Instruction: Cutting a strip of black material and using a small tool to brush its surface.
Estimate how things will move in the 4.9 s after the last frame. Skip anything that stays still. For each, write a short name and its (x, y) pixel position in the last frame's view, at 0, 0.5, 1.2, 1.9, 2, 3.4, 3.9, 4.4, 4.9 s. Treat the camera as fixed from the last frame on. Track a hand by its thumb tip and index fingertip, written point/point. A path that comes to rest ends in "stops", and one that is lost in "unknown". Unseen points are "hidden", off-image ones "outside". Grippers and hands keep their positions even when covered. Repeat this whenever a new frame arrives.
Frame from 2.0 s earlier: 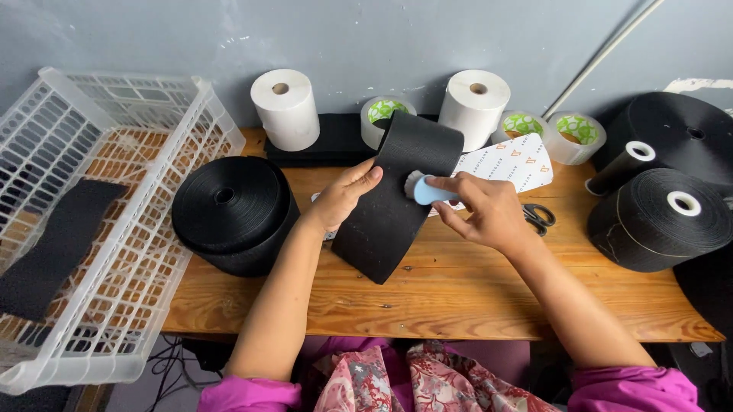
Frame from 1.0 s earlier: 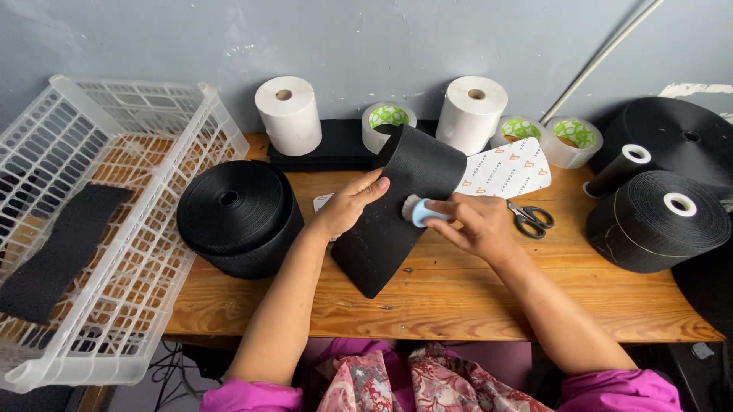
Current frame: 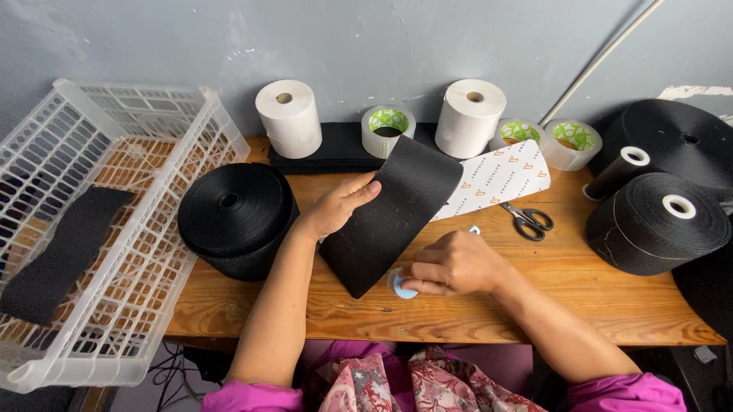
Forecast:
small light blue brush: (409, 282) (409, 269) (399, 281) (403, 249) (402, 271) (423, 234) (421, 220) (422, 218) (416, 224)
left hand: (375, 186)/(389, 172) (392, 196)/(406, 184) (389, 197)/(402, 186) (387, 192)/(403, 182) (387, 192)/(403, 181) (384, 191)/(398, 181) (391, 192)/(405, 181) stops
right hand: (402, 273)/(410, 268) (411, 264)/(418, 260) (397, 272)/(412, 271) (406, 249)/(418, 249) (402, 260)/(413, 259) (428, 237)/(431, 234) (424, 222)/(431, 223) (424, 223)/(432, 225) (419, 227)/(425, 226)

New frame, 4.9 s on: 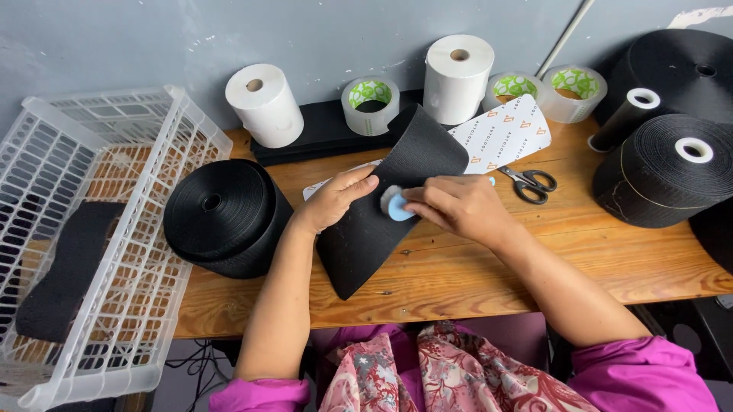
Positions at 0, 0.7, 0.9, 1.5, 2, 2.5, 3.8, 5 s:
small light blue brush: (402, 205) (403, 240) (403, 237) (394, 206) (404, 202) (401, 189) (372, 231) (375, 298)
right hand: (405, 209)/(412, 206) (399, 235)/(414, 232) (402, 234)/(419, 235) (395, 216)/(403, 205) (406, 215)/(418, 204) (402, 209)/(410, 193) (375, 246)/(376, 233) (380, 301)/(370, 284)

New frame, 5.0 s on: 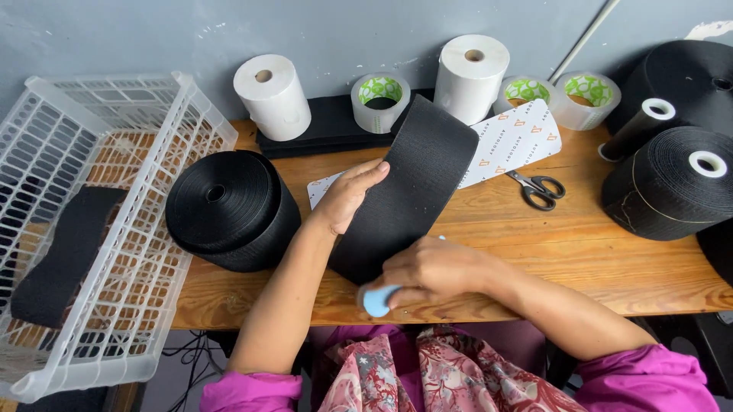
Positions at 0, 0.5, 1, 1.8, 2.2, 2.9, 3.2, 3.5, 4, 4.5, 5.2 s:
black velcro strip: (404, 191) (397, 195) (396, 189) (386, 177) (387, 172) (391, 177) (391, 178) (389, 175) (387, 176) (386, 178) (380, 177)
small light blue brush: (381, 299) (403, 241) (411, 213) (434, 154) (420, 169) (430, 160) (402, 213) (411, 202) (405, 239) (428, 214) (422, 212)
left hand: (386, 164)/(397, 157) (377, 163)/(389, 154) (375, 158)/(385, 150) (378, 156)/(382, 155) (376, 151)/(382, 154) (379, 156)/(388, 154) (380, 157)/(388, 155) (379, 155)/(388, 152) (376, 152)/(385, 149) (375, 153)/(384, 149) (365, 149)/(373, 145)
right hand: (386, 302)/(376, 284) (404, 247)/(410, 235) (418, 220)/(426, 211) (432, 166)/(447, 156) (421, 183)/(434, 176) (426, 181)/(431, 157) (409, 220)/(405, 202) (415, 212)/(418, 195) (406, 239)/(406, 223) (431, 219)/(430, 203) (425, 224)/(421, 208)

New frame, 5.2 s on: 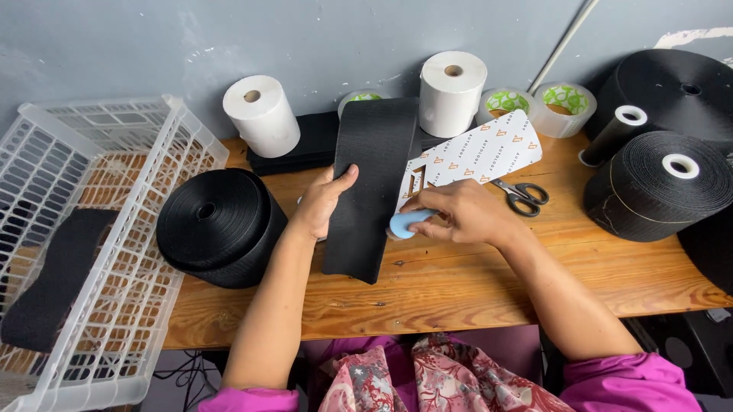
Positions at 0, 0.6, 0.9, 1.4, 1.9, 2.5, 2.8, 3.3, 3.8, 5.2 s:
black velcro strip: (370, 189) (375, 191) (363, 178) (366, 186) (371, 189) (375, 194) (358, 182) (348, 157) (367, 175) (367, 209)
small light blue brush: (410, 222) (419, 169) (408, 200) (410, 196) (378, 160) (385, 172) (441, 217) (409, 213) (409, 156) (418, 198)
left hand: (354, 162)/(362, 158) (361, 166)/(371, 163) (348, 160)/(355, 147) (356, 168)/(361, 151) (373, 166)/(372, 162) (378, 171)/(375, 166) (359, 159)/(355, 149) (331, 147)/(313, 118) (350, 157)/(349, 128) (359, 190)/(364, 158)
right hand: (413, 233)/(409, 217) (421, 185)/(423, 162) (407, 212)/(401, 187) (414, 205)/(402, 181) (394, 174)/(382, 155) (406, 188)/(401, 168) (462, 212)/(461, 208) (432, 226)/(426, 217) (428, 172)/(419, 162) (432, 202)/(431, 195)

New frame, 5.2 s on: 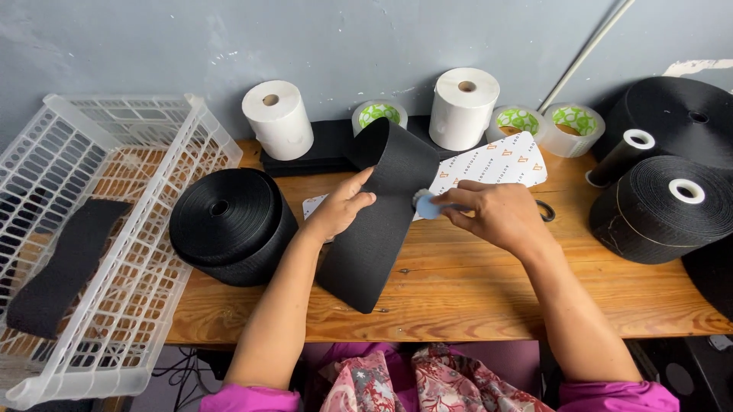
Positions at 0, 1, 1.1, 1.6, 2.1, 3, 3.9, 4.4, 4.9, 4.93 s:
small light blue brush: (429, 206) (435, 233) (427, 218) (428, 205) (432, 232) (437, 228) (422, 249) (420, 249) (411, 243) (407, 239)
left hand: (370, 196)/(376, 165) (373, 202)/(383, 169) (371, 202)/(381, 169) (368, 201)/(379, 168) (363, 197)/(371, 160) stops
right hand: (443, 210)/(442, 204) (442, 226)/(438, 222) (439, 221)/(432, 213) (443, 217)/(438, 206) (441, 231)/(437, 220) (446, 229)/(436, 220) (428, 249)/(422, 244) (426, 248)/(417, 242) (424, 245)/(415, 238) (420, 242)/(410, 233)

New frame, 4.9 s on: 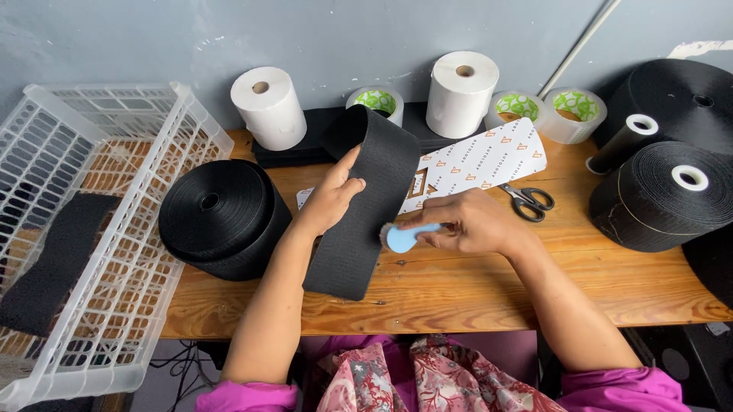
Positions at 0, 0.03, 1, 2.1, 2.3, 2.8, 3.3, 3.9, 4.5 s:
black velcro strip: (365, 203) (366, 204) (370, 200) (373, 197) (371, 196) (376, 205) (382, 197) stops
small light blue brush: (405, 236) (402, 232) (400, 218) (421, 227) (416, 230) (424, 232) (410, 230) (397, 222) (407, 248)
left hand: (360, 184)/(364, 144) (360, 184)/(364, 144) (361, 181)/(361, 143) (362, 177)/(362, 134) (360, 176)/(362, 134) (367, 185)/(380, 148) (379, 182)/(379, 160) stops
right hand: (418, 238)/(410, 231) (414, 234)/(405, 226) (417, 225)/(407, 217) (430, 230)/(426, 222) (426, 233)/(421, 225) (430, 231)/(420, 225) (412, 233)/(405, 220) (403, 232)/(401, 220) (413, 253)/(403, 243)

